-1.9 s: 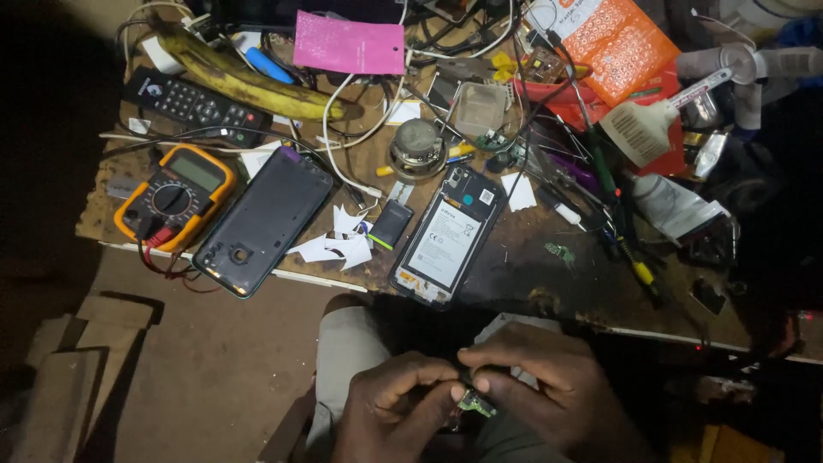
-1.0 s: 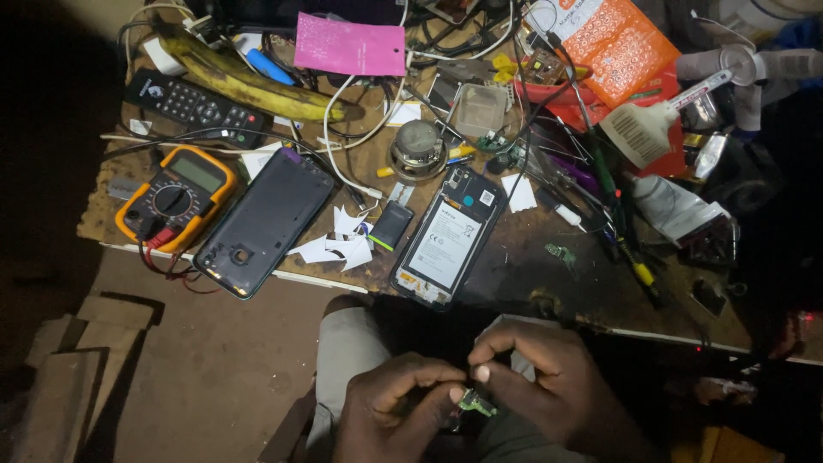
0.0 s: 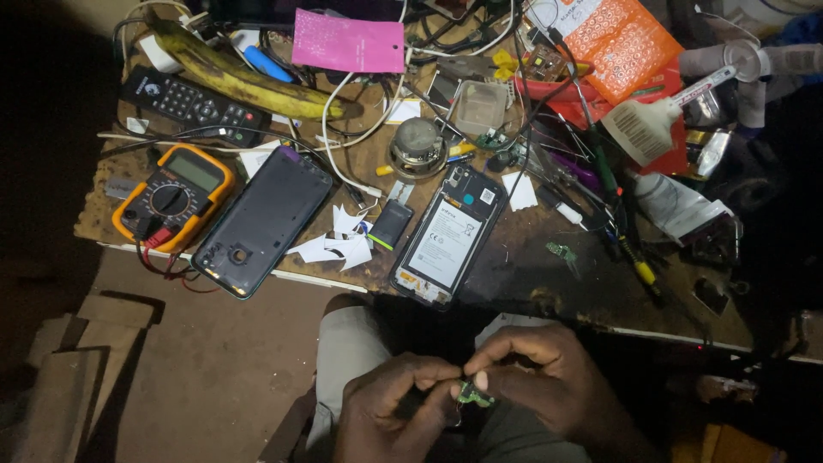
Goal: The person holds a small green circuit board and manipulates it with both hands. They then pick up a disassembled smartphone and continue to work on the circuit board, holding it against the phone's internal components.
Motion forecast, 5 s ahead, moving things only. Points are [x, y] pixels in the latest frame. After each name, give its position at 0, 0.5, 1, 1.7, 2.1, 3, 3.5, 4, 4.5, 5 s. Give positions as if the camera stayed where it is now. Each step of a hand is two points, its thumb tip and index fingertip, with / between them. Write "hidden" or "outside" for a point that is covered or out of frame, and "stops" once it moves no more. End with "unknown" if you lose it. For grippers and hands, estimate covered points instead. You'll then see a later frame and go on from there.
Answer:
small green circuit board: [475, 394] [470, 390] [463, 386] [470, 379] [469, 384] [470, 384] [475, 388] [481, 400] [482, 410] [482, 415]
left hand: [459, 384]/[466, 373] [448, 382]/[454, 368] [446, 382]/[455, 370] [463, 388]/[457, 372] [461, 386]/[457, 375] [462, 389]/[455, 375] [466, 391]/[461, 376] [472, 401]/[467, 386] [470, 411]/[471, 403] [478, 420]/[476, 408]
right hand: [476, 376]/[466, 377] [479, 380]/[465, 382] [469, 390]/[470, 384] [471, 386]/[466, 363] [468, 402]/[467, 370] [498, 388]/[480, 369] [497, 374]/[484, 374] [502, 367]/[483, 368] [516, 393]/[500, 393] [513, 398]/[492, 407]

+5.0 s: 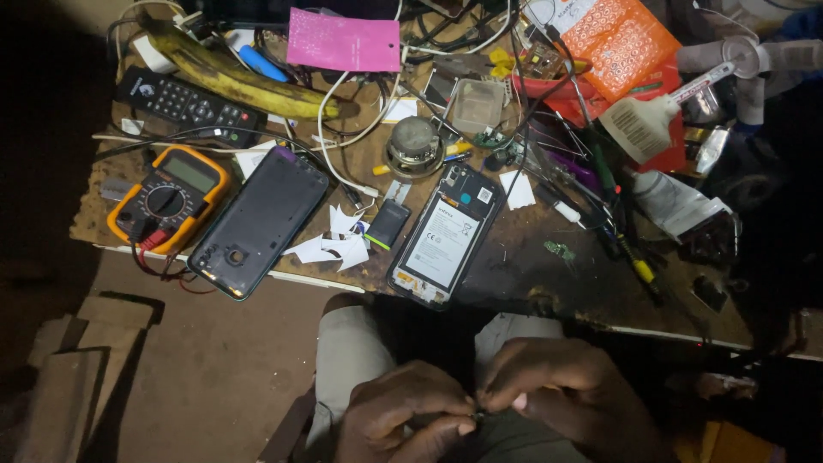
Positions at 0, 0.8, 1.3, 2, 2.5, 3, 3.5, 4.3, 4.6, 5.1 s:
small green circuit board: [480, 414] [478, 414] [481, 413] [474, 411] [467, 408] [466, 414] [466, 413] [463, 405] [462, 400] [466, 406]
left hand: [476, 420]/[474, 407] [469, 413]/[470, 409] [465, 409]/[469, 413] [465, 408]/[459, 405] [456, 404]/[455, 396] [464, 413]/[468, 415] [467, 412]/[465, 410] [459, 405]/[457, 392] [455, 402]/[456, 387] [458, 403]/[461, 406]
right hand: [511, 398]/[489, 406] [495, 393]/[474, 396] [505, 405]/[470, 407] [514, 416]/[496, 391] [477, 418]/[486, 414] [467, 421]/[473, 408] [464, 416]/[472, 403] [470, 394]/[471, 398] [461, 393]/[467, 391] [478, 407]/[471, 388]

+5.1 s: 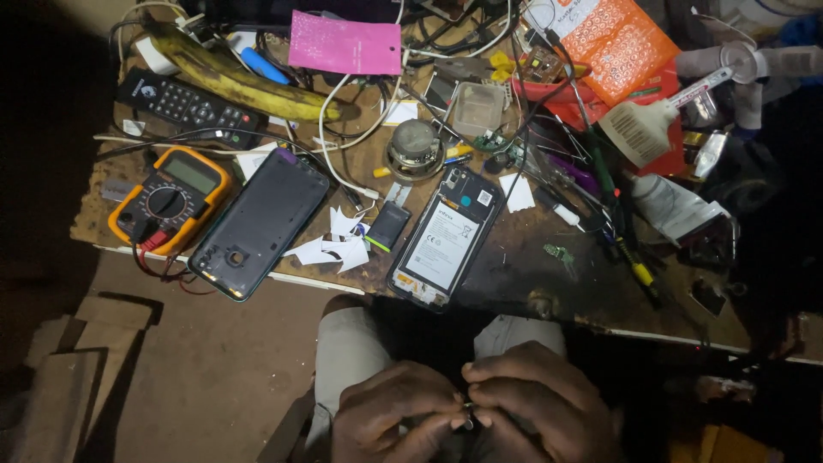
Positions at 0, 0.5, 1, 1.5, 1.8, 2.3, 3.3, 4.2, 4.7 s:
small green circuit board: [468, 409] [469, 411] [470, 410] [479, 404] [479, 400] [472, 405] [481, 417] [471, 428] [465, 420]
left hand: [460, 406]/[464, 409] [463, 406]/[467, 410] [462, 410]/[473, 417] [460, 404]/[462, 407] [459, 402]/[456, 396] [475, 405]/[465, 397] [480, 426]/[480, 407] [468, 409]/[464, 415] [453, 396]/[442, 410]
right hand: [480, 410]/[473, 391] [489, 416]/[476, 388] [483, 404]/[472, 399] [498, 419]/[494, 367] [491, 412]/[490, 381] [489, 413]/[489, 395] [492, 431]/[511, 445] [483, 440]/[472, 420] [499, 446]/[481, 421]

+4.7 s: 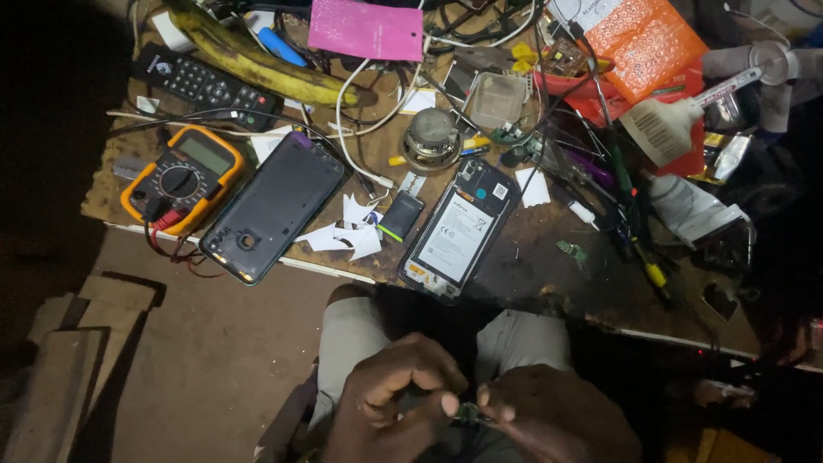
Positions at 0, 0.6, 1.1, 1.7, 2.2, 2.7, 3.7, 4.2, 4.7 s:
small green circuit board: [471, 413] [476, 411] [489, 407] [505, 448] [507, 450] [503, 449] [502, 450] [499, 439] [501, 442]
left hand: [462, 388]/[450, 401] [465, 392]/[457, 377] [473, 420]/[478, 404] [470, 423]/[497, 452] [486, 446]/[495, 445] [490, 458]/[491, 439] [492, 453]/[489, 431] [492, 448]/[487, 434] [493, 456]/[505, 433]
right hand: [502, 440]/[484, 415] [482, 402]/[512, 435] [536, 443]/[519, 401] [523, 440]/[494, 426] [500, 432]/[491, 428] [510, 433]/[493, 433] [489, 399]/[471, 382] [507, 456]/[505, 424] [525, 456]/[505, 436]

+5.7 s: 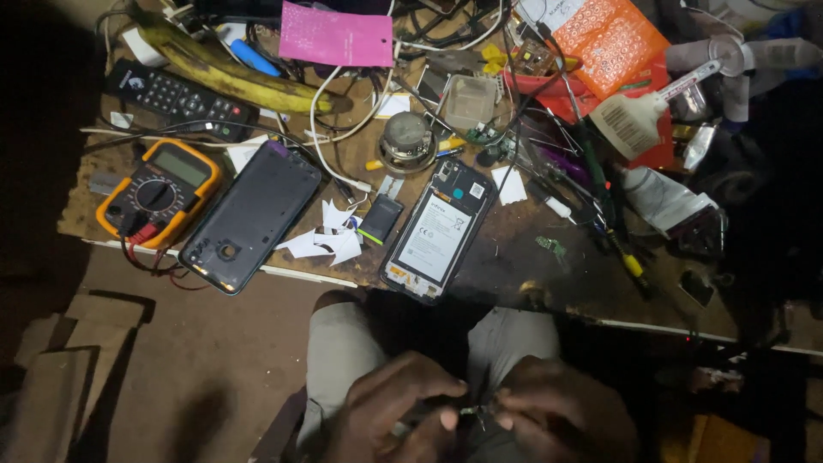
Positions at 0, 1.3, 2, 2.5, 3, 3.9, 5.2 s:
small green circuit board: [478, 412] [492, 346] [487, 232] [475, 232] [476, 233] [478, 234] [488, 238]
left hand: [454, 406]/[466, 393] [436, 324]/[425, 301] [464, 251]/[429, 213] [465, 245]/[433, 214] [464, 247]/[438, 209] [464, 244]/[446, 216] [435, 221]/[427, 194]
right hand: [509, 407]/[508, 426] [521, 358]/[518, 333] [504, 240]/[508, 225] [493, 240]/[499, 223] [494, 240]/[500, 223] [497, 241]/[502, 225] [506, 245]/[514, 231]

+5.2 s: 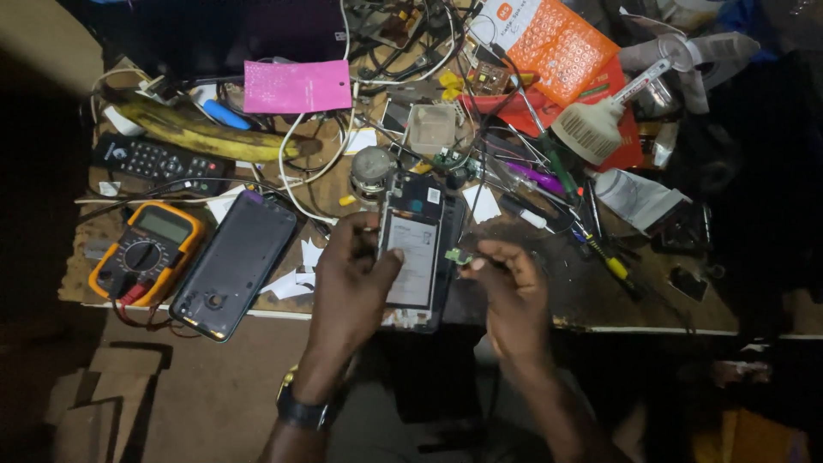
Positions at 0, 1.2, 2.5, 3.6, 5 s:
small green circuit board: [459, 257] [475, 378] outside outside outside
opened smartphone with exposed battery: [411, 252] outside outside outside outside
left hand: [397, 250]/[386, 225] outside/[470, 450] outside outside outside
right hand: [477, 263]/[483, 248] [498, 372]/[491, 361] outside outside outside

